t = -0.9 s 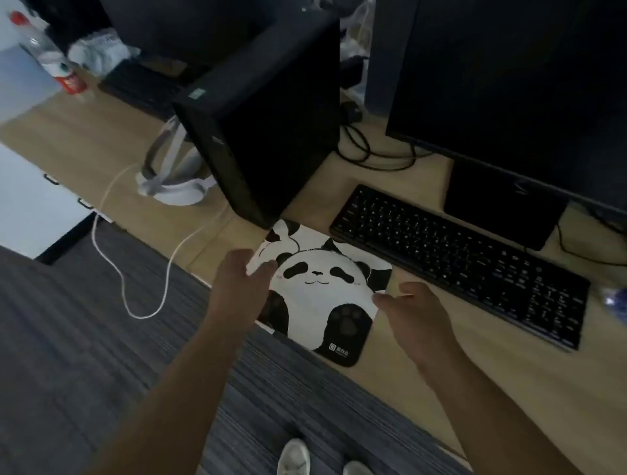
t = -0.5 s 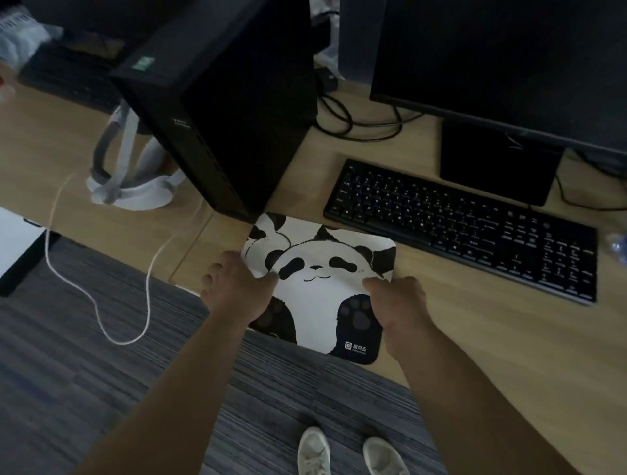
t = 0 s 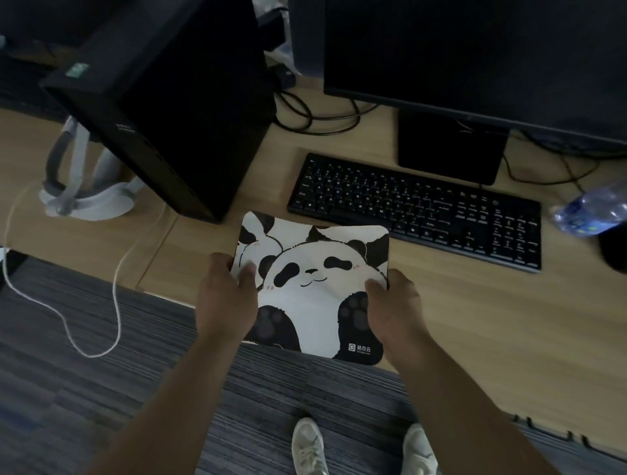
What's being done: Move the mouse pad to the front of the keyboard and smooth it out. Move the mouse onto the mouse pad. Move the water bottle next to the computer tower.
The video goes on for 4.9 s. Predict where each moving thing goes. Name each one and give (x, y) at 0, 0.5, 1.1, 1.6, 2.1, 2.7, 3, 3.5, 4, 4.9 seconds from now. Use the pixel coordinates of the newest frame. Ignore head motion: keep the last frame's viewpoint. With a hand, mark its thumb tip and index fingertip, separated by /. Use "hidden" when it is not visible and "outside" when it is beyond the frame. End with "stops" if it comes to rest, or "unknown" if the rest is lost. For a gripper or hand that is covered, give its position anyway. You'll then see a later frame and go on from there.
panda mouse pad: (312, 287) (457, 312) (567, 352) (552, 358) (526, 361) stops
black wired mouse: (616, 247) (616, 247) (616, 247) (616, 247) (616, 247) (616, 247) (626, 244) outside outside outside
left hand: (249, 258)/(240, 262) (432, 292)/(420, 293) (596, 324)/(572, 332) outside (585, 339)/(550, 294) outside/(592, 294) outside outside outside outside
right hand: (376, 281)/(369, 285) (603, 330)/(592, 335) outside outside outside outside outside outside outside outside

